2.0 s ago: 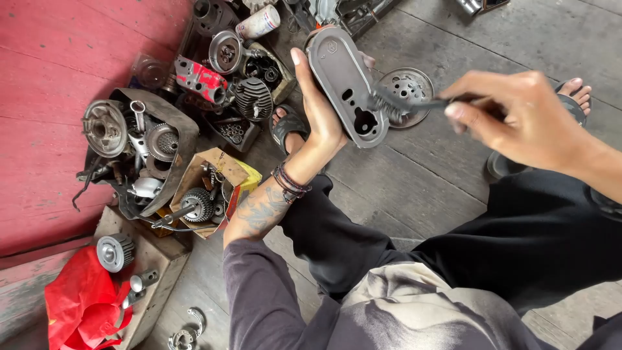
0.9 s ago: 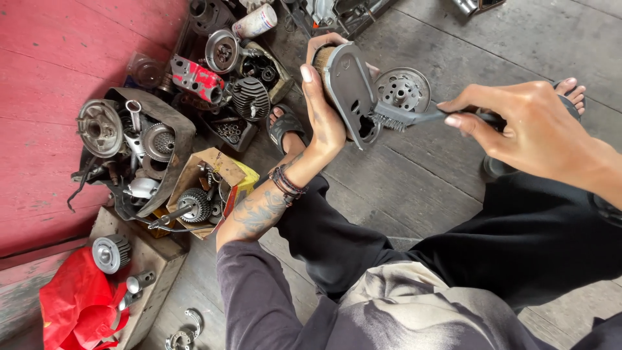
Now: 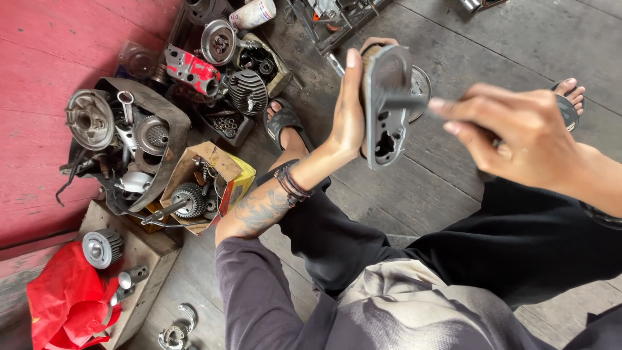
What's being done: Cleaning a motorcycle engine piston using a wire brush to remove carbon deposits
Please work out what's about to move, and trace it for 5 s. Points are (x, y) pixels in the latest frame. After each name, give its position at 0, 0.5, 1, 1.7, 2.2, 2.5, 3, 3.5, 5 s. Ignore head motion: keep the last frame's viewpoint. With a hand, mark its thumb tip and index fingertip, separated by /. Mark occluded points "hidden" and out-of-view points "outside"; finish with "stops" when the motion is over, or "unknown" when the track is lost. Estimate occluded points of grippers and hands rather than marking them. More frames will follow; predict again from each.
black wire brush: (447, 109) (457, 101) (438, 139) (458, 110) (429, 154) (433, 159) (461, 92) (415, 100) (397, 153)
oval gray metal plate: (388, 105) (387, 116) (385, 114) (374, 114) (368, 107) (368, 98) (389, 98) (391, 111) (381, 145)
short metal cylinder piston: hidden hidden hidden hidden hidden hidden hidden (372, 94) (363, 130)
left hand: (350, 56)/(396, 47) (367, 63)/(412, 67) (364, 60)/(410, 70) (352, 57)/(403, 66) (341, 55)/(391, 56) (336, 54)/(382, 58) (377, 65)/(405, 84) (394, 93)/(384, 101) (363, 146)/(364, 123)
right hand: (453, 118)/(442, 111) (467, 101)/(452, 98) (455, 136)/(429, 137) (480, 101)/(450, 104) (456, 149)/(419, 149) (443, 157)/(423, 153) (447, 105)/(459, 84) (395, 134)/(405, 112) (388, 161)/(391, 154)

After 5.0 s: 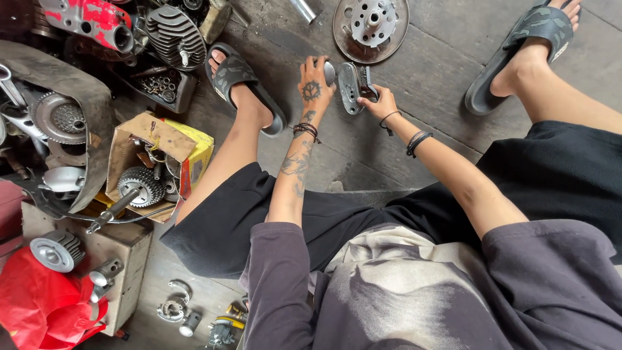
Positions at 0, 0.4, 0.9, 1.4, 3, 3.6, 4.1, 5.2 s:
black wire brush: (369, 89) (362, 95) (363, 91) (344, 77) hidden (431, 24) (397, 8) hidden
oval gray metal plate: (350, 87) (345, 89) (346, 89) (333, 71) (323, 66) stops
short metal cylinder piston: (326, 73) (322, 73) (315, 76) (297, 70) (316, 54) stops
perforated round metal hub: (373, 20) (373, 20) (373, 20) (373, 20) hidden (421, 40) (387, 29) (368, 71)
rubber-lined metal ring clamp: hidden hidden hidden hidden (366, 9) (364, 22) (340, 4) (403, 123)
left hand: (329, 87)/(327, 59) (325, 87)/(323, 60) (319, 89)/(317, 62) (308, 80)/(292, 59) (375, 54)/(380, 33) (381, 39)/(373, 27) (340, 25)/(335, 12) (360, 94)/(416, 48)
right hand: (360, 100)/(363, 90) (356, 103)/(363, 94) (357, 98)/(364, 89) (336, 93)/(346, 71) unknown

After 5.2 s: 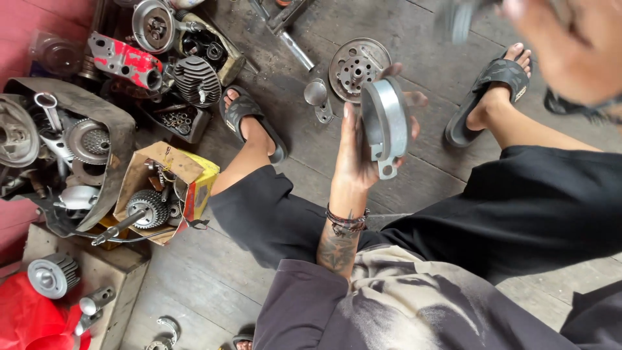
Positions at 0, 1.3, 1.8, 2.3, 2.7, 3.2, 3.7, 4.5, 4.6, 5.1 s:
black wire brush: hidden (494, 130) (494, 138) (494, 132) (478, 86) (456, 120) (475, 88) (480, 117) (510, 118) (481, 104)
rubber-lined metal ring clamp: (385, 122) (400, 138) (397, 134) (392, 131) (379, 126) (406, 151) (398, 141) (408, 129) (410, 133) (378, 138)
left hand: (349, 98)/(391, 67) (370, 111)/(397, 96) (364, 112)/(387, 92) (357, 113)/(378, 89) (340, 127)/(353, 89) (442, 190)/(380, 112) (388, 176)/(395, 90) (399, 116)/(402, 85) (405, 121)/(403, 88) (385, 140)/(378, 95)

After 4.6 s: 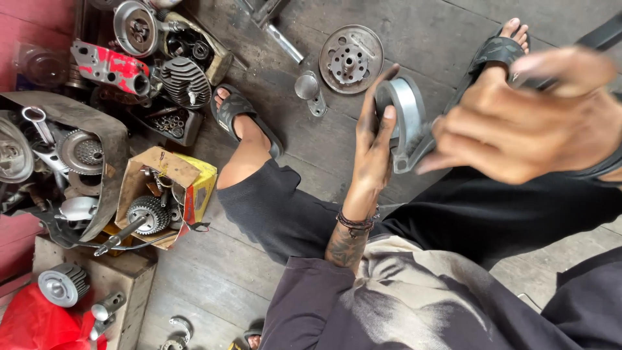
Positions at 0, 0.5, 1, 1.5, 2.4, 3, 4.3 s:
black wire brush: (505, 97) (475, 83) (462, 123) (447, 152) (449, 147) (448, 150) (439, 149)
rubber-lined metal ring clamp: (401, 119) (369, 125) (367, 115) (367, 121) (368, 121) (362, 121) (367, 107)
left hand: (396, 106)/(393, 70) (377, 127)/(367, 79) (342, 107)/(351, 85) (343, 107)/(353, 83) (342, 110)/(352, 85) (335, 113)/(343, 89) (339, 116)/(374, 88)
right hand: (432, 123)/(466, 111) (403, 115)/(433, 81) (436, 134)/(395, 140) (427, 140)/(388, 150) (427, 152)/(389, 156) (431, 149)/(397, 153) (398, 137)/(384, 139)

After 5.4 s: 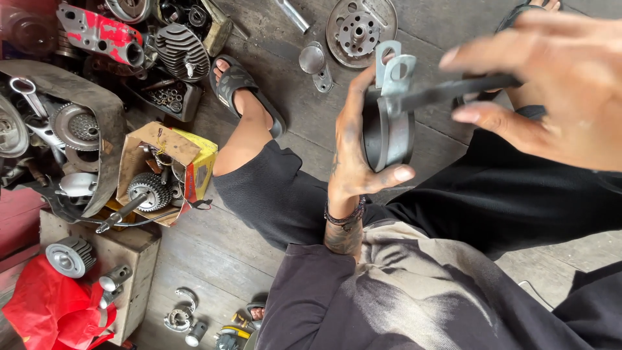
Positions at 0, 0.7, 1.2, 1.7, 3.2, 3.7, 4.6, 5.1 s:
black wire brush: (476, 86) (464, 124) (460, 105) (456, 116) (460, 108) (458, 123) (453, 75) (452, 110)
rubber-lined metal ring clamp: (390, 119) (384, 147) (376, 145) (377, 148) (374, 149) (378, 149) (371, 152) (373, 152)
left hand: (419, 171)/(380, 68) (407, 183)/(391, 123) (395, 181)/(377, 119) (399, 183)/(381, 120) (394, 185)/(376, 122) (400, 180)/(376, 120) (399, 181)/(366, 121) (399, 182)/(371, 120)
right hand: (456, 105)/(463, 45) (469, 107)/(416, 106) (447, 104)/(413, 103) (458, 107)/(409, 106) (455, 108)/(416, 103) (465, 99)/(420, 103) (443, 97)/(420, 82) (445, 93)/(410, 98)

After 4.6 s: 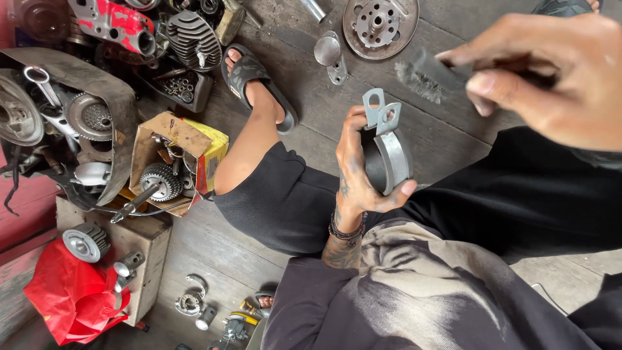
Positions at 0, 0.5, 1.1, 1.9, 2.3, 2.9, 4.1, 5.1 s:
black wire brush: (481, 72) (476, 109) (494, 97) (491, 109) (500, 89) (501, 87) (487, 114) (485, 38)
rubber-lined metal ring clamp: (387, 151) (389, 151) (406, 147) (409, 146) (406, 145) (410, 153) (387, 148) (396, 143)
left hand: (415, 183)/(383, 118) (415, 184)/(388, 117) (390, 164)/(409, 114) (392, 159)/(413, 118) (392, 160)/(414, 119) (393, 169)/(418, 125) (388, 171)/(386, 114) (395, 177)/(401, 113)
right hand: (468, 95)/(444, 79) (470, 90)/(431, 95) (462, 126)/(436, 147) (454, 159)/(429, 173) (458, 139)/(432, 160) (483, 133)/(441, 153) (450, 114)/(449, 107) (477, 55)/(471, 33)

